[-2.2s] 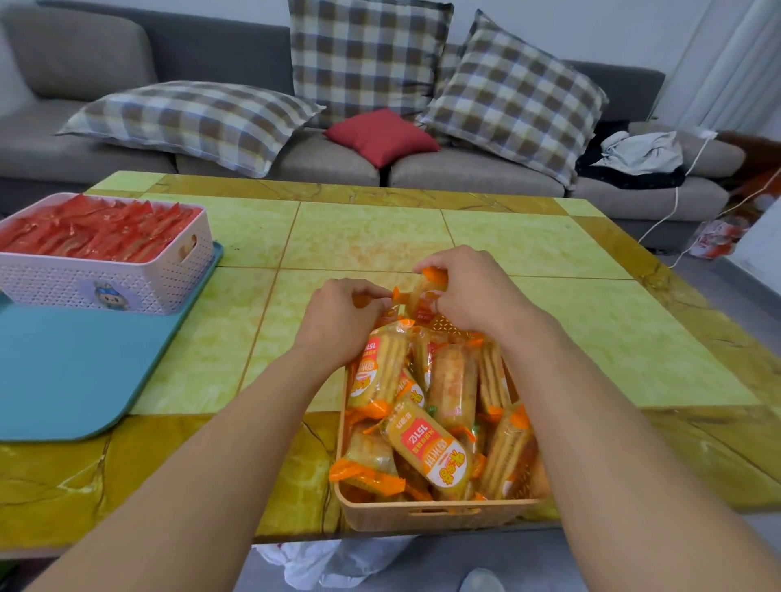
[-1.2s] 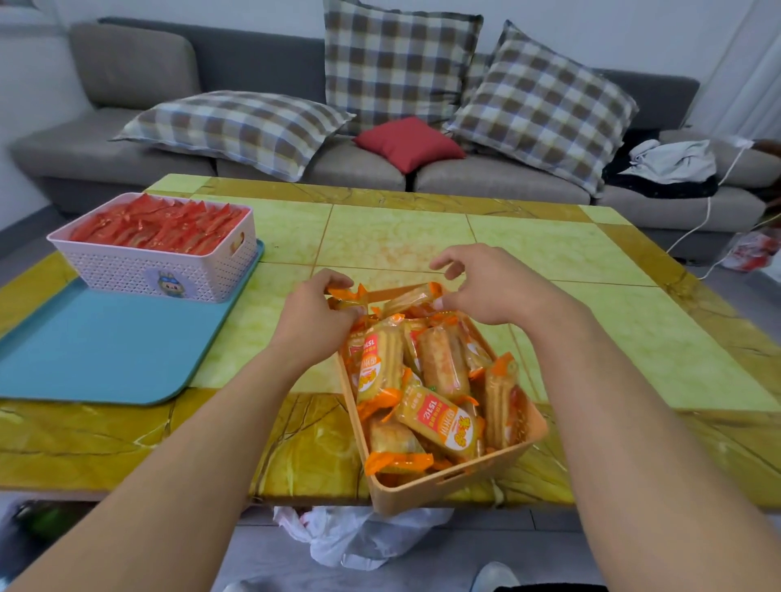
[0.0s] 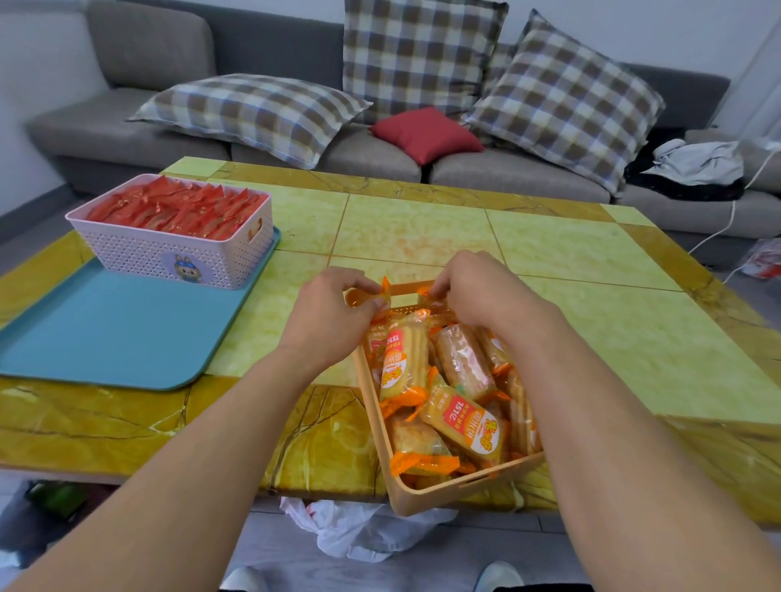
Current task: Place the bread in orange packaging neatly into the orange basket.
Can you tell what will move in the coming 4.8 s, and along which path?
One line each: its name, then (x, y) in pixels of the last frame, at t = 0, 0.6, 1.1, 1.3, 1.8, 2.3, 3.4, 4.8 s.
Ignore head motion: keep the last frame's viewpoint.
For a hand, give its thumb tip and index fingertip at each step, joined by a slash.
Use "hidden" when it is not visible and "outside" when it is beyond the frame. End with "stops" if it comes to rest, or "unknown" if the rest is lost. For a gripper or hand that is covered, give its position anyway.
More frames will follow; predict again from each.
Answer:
bread in orange wrapper: (425, 305) (433, 289) hidden hidden hidden hidden hidden hidden
bread in orange wrapper: hidden hidden (413, 306) (413, 288) (418, 283) (404, 299) (412, 286) hidden
bread in orange wrapper: (404, 359) (404, 359) (407, 386) (407, 384) stops
left hand: (384, 295)/(378, 284) (410, 296)/(391, 283) (442, 365)/(383, 283) (443, 361)/(381, 281) (440, 360)/(377, 283) (438, 362)/(375, 281) (393, 353)/(372, 283) (359, 300)/(372, 284)
right hand: (454, 294)/(429, 294) (412, 333)/(404, 337) (405, 293)/(406, 285) (414, 267)/(416, 246) (429, 293)/(410, 271) (410, 307)/(406, 283) (377, 342)/(389, 348) (386, 329)/(386, 345)

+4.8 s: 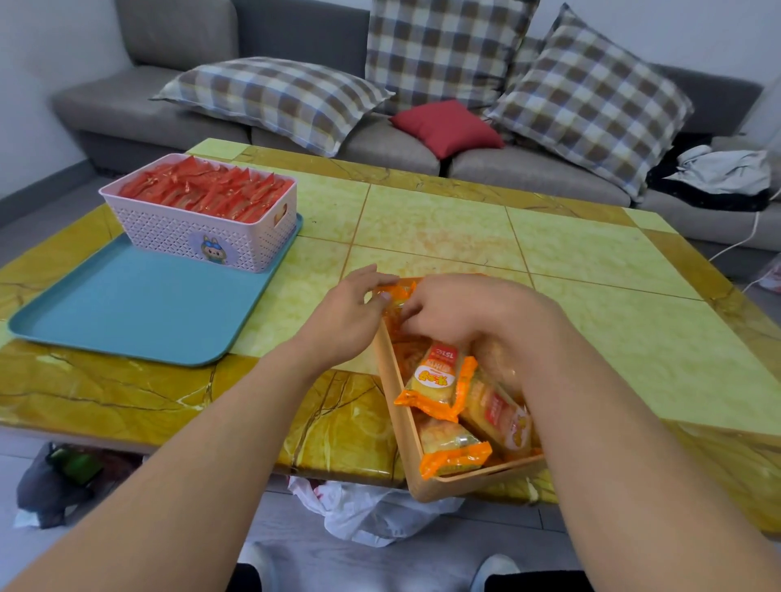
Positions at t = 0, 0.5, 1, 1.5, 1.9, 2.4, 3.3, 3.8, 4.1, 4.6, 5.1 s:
bread in orange wrapper: (436, 373) (433, 376) (407, 279) (408, 295) (403, 309) (405, 318) hidden hidden hidden hidden hidden
bread in orange wrapper: hidden hidden (461, 333) (456, 325) (459, 295) (453, 245) (457, 302) (438, 305) (433, 309) (434, 315) (439, 308)
bread in orange wrapper: hidden hidden hidden hidden hidden (519, 327) hidden hidden hidden (506, 325) (515, 291)
left hand: (386, 290)/(399, 274) (402, 293)/(402, 301) (421, 273)/(412, 276) (421, 287)/(423, 260) (402, 311)/(405, 287) (448, 269)/(437, 256) (442, 295)/(434, 280) (428, 317)/(438, 282) (423, 315)/(434, 280) (434, 286)/(424, 271) (456, 306)/(441, 260)
right hand: (412, 320)/(410, 335) (427, 384)/(410, 348) (424, 306)/(437, 286) (441, 353)/(462, 306) (438, 328)/(454, 266) (441, 264)/(468, 249) (456, 312)/(470, 311) (457, 325)/(460, 344) (455, 332)/(457, 341) (498, 319)/(487, 304) (514, 264)/(512, 264)

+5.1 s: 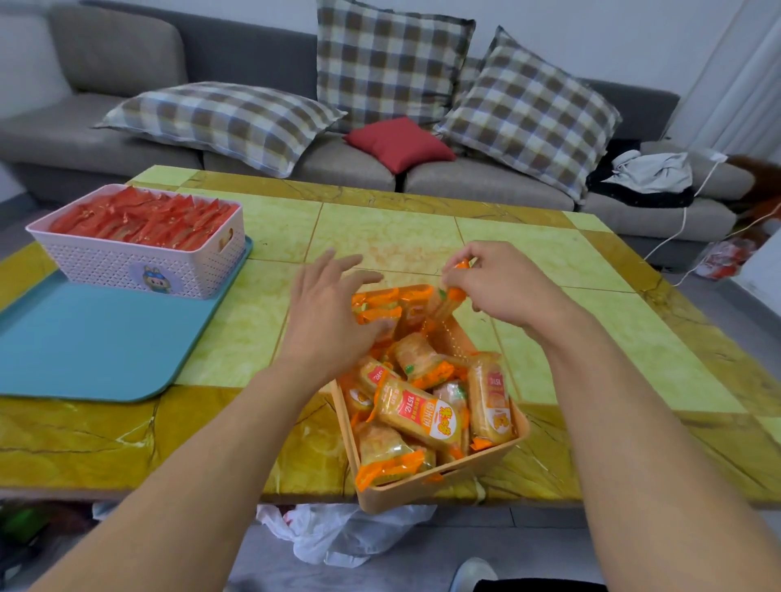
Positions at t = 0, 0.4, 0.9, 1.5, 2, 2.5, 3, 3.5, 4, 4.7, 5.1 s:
bread in orange wrapper: (444, 299) (411, 282) (442, 310) (415, 318) (381, 327) (381, 327) (381, 327) (381, 327) (381, 327) hidden hidden
bread in orange wrapper: (422, 360) (422, 360) (422, 360) (422, 360) (406, 346) (421, 325) (421, 332) (432, 317) (432, 317) hidden hidden
bread in orange wrapper: (376, 375) (376, 375) (376, 375) (376, 375) (376, 375) (376, 375) (376, 375) (360, 376) (357, 366) (360, 343) (371, 290)
left hand: (396, 317)/(379, 274) (406, 295)/(413, 293) (373, 318)/(372, 287) (371, 319)/(371, 293) (355, 324)/(342, 288) (358, 325)/(348, 287) (356, 323)/(350, 290) (348, 318)/(348, 303) (351, 328)/(348, 307) (343, 307)/(353, 312) (335, 298)/(351, 295)
right hand: (444, 274)/(443, 273) (437, 216)/(426, 241) (433, 302)/(436, 283) (417, 329)/(406, 308) (407, 355)/(389, 327) (435, 319)/(425, 304) (412, 323)/(405, 319) (365, 358)/(381, 385) (359, 365)/(360, 367) (378, 353)/(353, 332) (370, 299)/(374, 270)

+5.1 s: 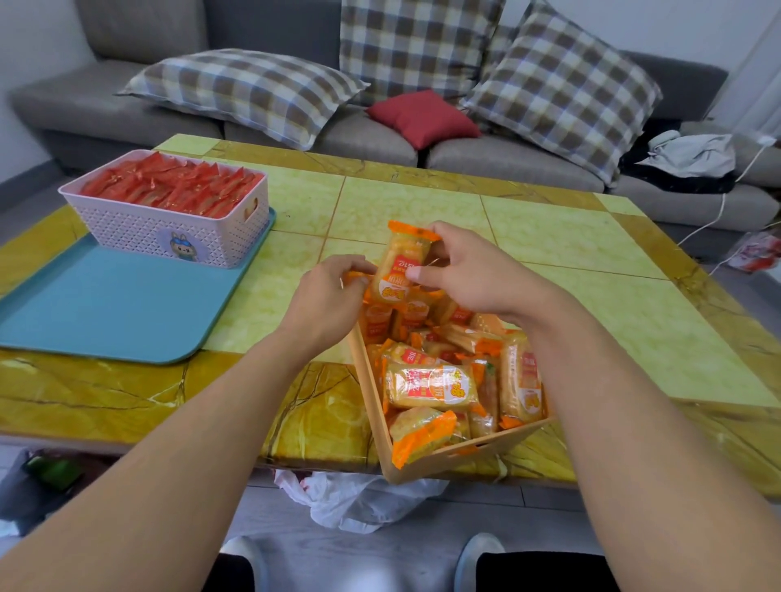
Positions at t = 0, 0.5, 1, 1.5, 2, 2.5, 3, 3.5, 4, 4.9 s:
bread in orange wrapper: (400, 264) (382, 231) (381, 305) (380, 310) (381, 322) hidden hidden hidden hidden hidden
bread in orange wrapper: (467, 338) (467, 338) (466, 337) (452, 331) (402, 265) (404, 292) (439, 278) (437, 301) (420, 301) (416, 310)
left hand: (362, 271)/(377, 268) (383, 235)/(363, 227) (396, 307)/(392, 277) (389, 293)/(384, 285) (376, 247)/(387, 271) (395, 271)/(392, 276) (414, 316)/(405, 288) (428, 302)/(413, 282) (422, 302)/(411, 269) (410, 319)/(413, 285)
right hand: (399, 272)/(403, 244) (435, 299)/(440, 285) (457, 341)/(465, 303) (473, 328)/(472, 321) (422, 280)/(412, 256) (418, 296)/(426, 254) (442, 293)/(456, 251) (477, 299)/(457, 293) (441, 353)/(428, 350) (453, 349)/(454, 363)

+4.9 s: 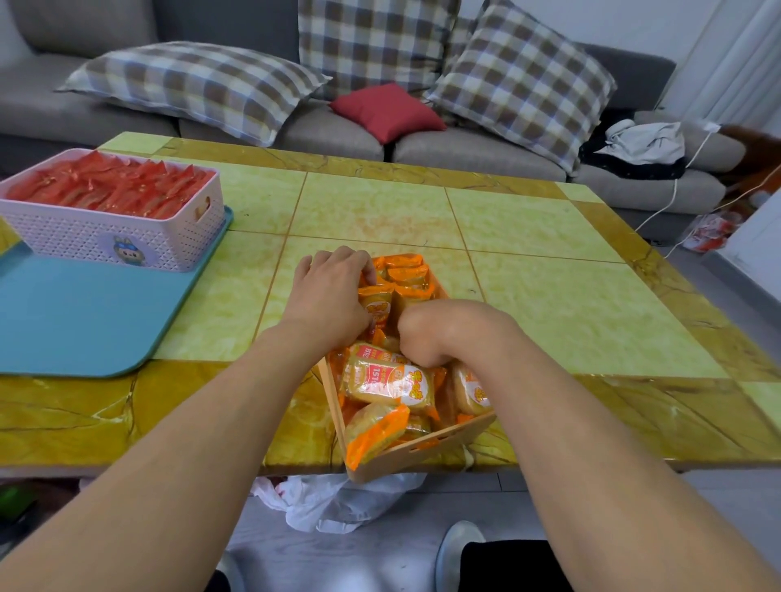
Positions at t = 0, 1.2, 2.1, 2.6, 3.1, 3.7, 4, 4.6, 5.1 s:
bread in orange wrapper: hidden (399, 327) (428, 294) (430, 294) (421, 323) (423, 331) stops
bread in orange wrapper: hidden hidden (399, 347) (399, 337) (368, 260) (402, 264) (381, 319) (382, 321) (390, 319)
bread in orange wrapper: hidden hidden hidden hidden (345, 365) (345, 365) (345, 365) (346, 367) (350, 312)
left hand: (373, 314)/(373, 280) (387, 311)/(373, 285) (399, 323)/(387, 321) (387, 328)/(379, 324) (344, 249)/(342, 261) (374, 300)/(372, 290) (352, 326)/(351, 327) (353, 343)/(354, 348) (351, 278)/(351, 279)
right hand: (416, 342)/(417, 356) (425, 319)/(408, 309) (430, 289)/(421, 260) (435, 292)/(425, 266) (431, 318)/(414, 306) (397, 264)/(412, 237) (390, 321)/(391, 295) (397, 305)/(386, 281) (380, 307)/(375, 287)

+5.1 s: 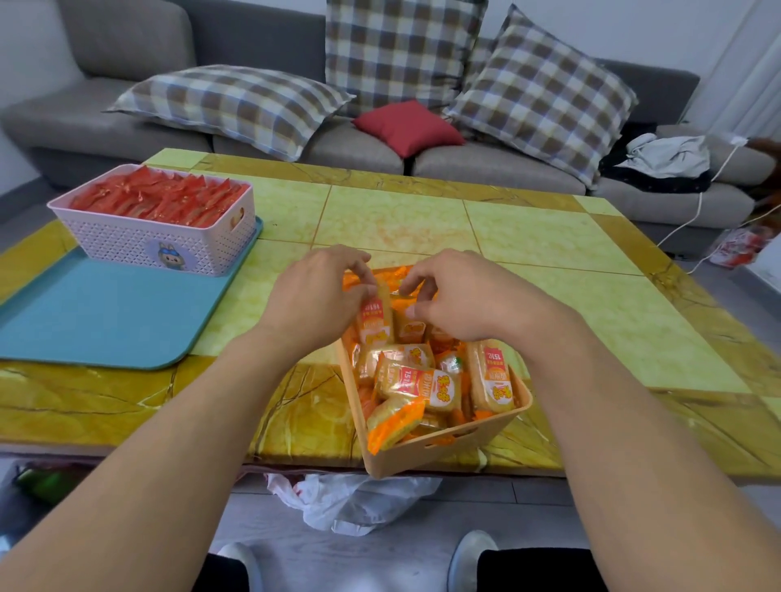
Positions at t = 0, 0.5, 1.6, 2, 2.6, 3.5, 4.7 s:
orange plastic basket: (427, 372) (427, 372) (427, 372) (427, 372) (427, 372) (414, 351) (409, 348)
bread in orange wrapper: (373, 314) (388, 259) (368, 318) (368, 327) (375, 330) hidden hidden
bread in orange wrapper: (400, 356) (400, 356) (379, 375) (376, 376) (378, 371) (388, 319) (370, 313)
left hand: (374, 283)/(374, 284) (359, 237)/(357, 238) (386, 328)/(373, 287) (383, 339)/(371, 294) (370, 345)/(380, 304) (351, 307)/(354, 288) (374, 305)/(369, 294)
right hand: (401, 310)/(396, 292) (388, 278)/(411, 269) (396, 360)/(405, 376) (395, 359)/(400, 371) (390, 362)/(394, 371) (406, 303)/(380, 307) (386, 313)/(402, 309)

